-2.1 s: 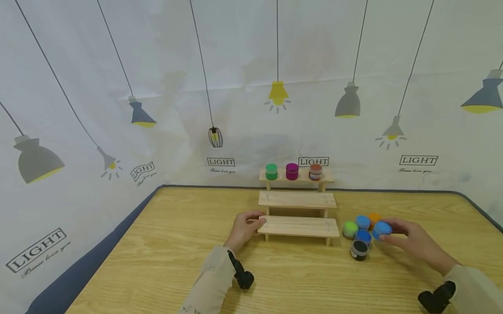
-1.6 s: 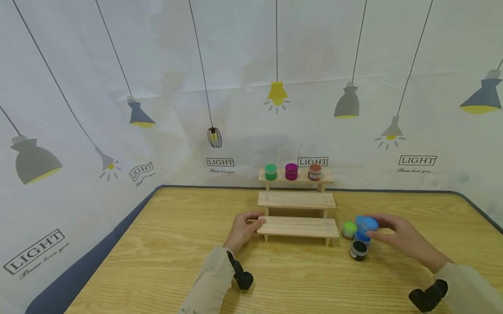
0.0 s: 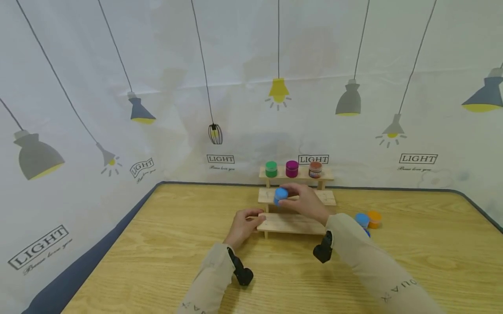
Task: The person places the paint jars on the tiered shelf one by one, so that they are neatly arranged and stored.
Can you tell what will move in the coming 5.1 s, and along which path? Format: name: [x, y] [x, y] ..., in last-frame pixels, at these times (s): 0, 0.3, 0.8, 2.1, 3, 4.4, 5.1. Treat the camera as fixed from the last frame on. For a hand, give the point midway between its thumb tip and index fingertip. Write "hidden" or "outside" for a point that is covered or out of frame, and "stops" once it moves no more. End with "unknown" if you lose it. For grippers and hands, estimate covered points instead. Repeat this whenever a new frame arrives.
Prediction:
right hand: [278, 192] [273, 187] [271, 186] [270, 190] [283, 188] [363, 197] [369, 209]

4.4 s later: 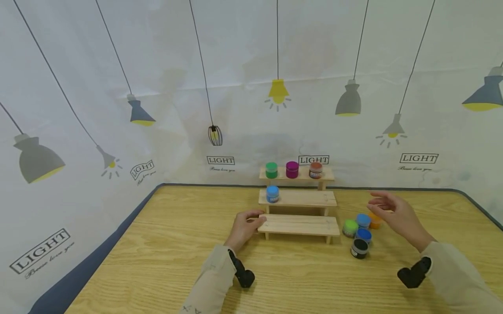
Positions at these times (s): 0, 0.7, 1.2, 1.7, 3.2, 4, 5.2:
orange paint jar: [375, 221] [375, 221] [375, 219] [376, 220] [355, 208] [307, 203] [294, 194]
right hand: [364, 197] [370, 209] [367, 213] [366, 215] [349, 202] [303, 198] [291, 192]

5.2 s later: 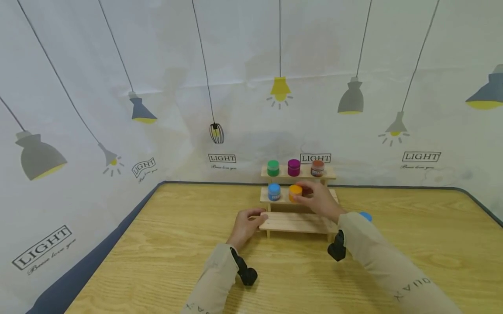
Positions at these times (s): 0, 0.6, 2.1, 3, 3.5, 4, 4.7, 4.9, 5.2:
right hand: [292, 190] [292, 190] [303, 195] [341, 201] [356, 204] [357, 211] [355, 211] [357, 211] [361, 213]

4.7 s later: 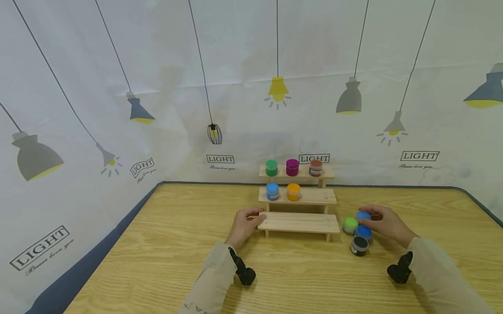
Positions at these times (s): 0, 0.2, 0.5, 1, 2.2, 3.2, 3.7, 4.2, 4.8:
light blue paint jar: [363, 218] [365, 219] [369, 220] [377, 225] [379, 228] [358, 206] [330, 196] [320, 192] [318, 191]
right hand: [354, 211] [356, 211] [360, 212] [366, 218] [369, 222] [350, 201] [324, 192] [315, 190] [314, 190]

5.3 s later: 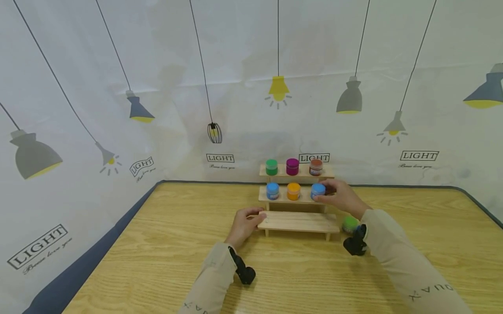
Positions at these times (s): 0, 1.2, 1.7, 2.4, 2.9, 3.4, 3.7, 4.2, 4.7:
right hand: [312, 190] [327, 190] [344, 204] [356, 218] [353, 223] [353, 224] [355, 223] [360, 221] [360, 223]

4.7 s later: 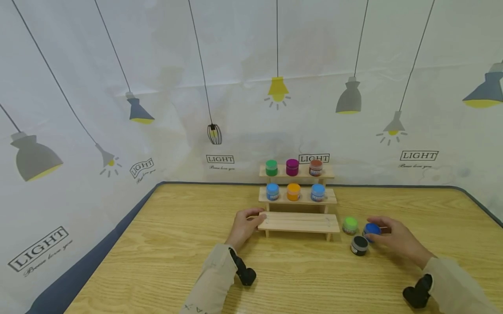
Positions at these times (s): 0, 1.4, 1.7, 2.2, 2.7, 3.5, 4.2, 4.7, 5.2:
dark blue paint jar: [372, 232] [359, 218] [343, 219] [310, 221] [287, 219] [275, 219] stops
right hand: [360, 224] [349, 212] [333, 213] [304, 216] [281, 214] [271, 214] [271, 214] [273, 211] [294, 213]

